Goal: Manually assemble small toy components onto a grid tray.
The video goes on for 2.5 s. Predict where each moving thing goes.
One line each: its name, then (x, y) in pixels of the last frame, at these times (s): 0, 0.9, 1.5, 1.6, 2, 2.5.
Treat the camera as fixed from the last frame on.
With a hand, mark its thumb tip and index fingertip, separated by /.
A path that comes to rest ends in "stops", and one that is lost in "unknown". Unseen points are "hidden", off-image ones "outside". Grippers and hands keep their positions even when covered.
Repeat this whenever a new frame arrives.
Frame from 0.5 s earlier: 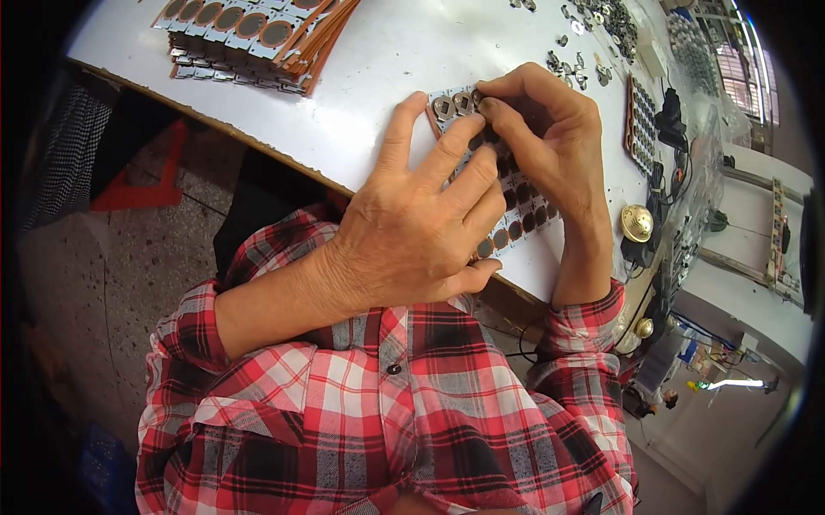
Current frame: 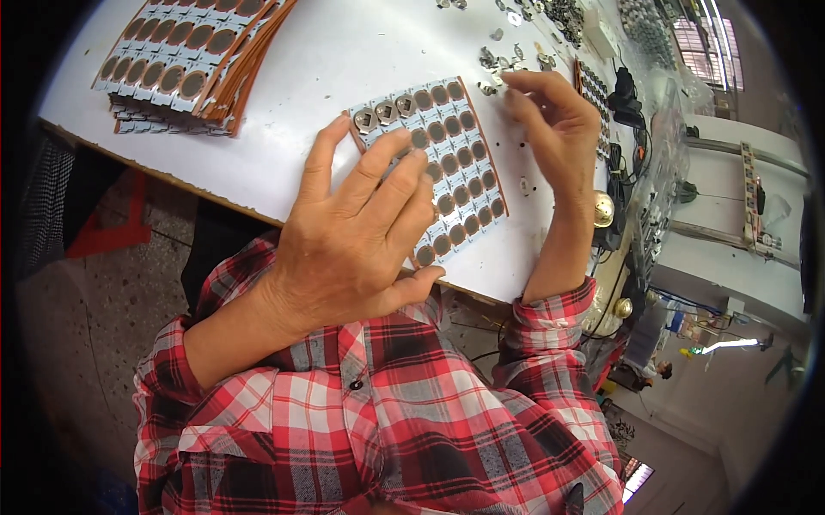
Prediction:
small silver metal contact clip: (489, 86) (484, 82) (441, 98) stops
right hand: (508, 94)/(504, 74) (493, 84)/(486, 75) (448, 95)/(445, 94) (443, 96)/(440, 88) (442, 102)/(434, 86) (503, 80)/(502, 62)

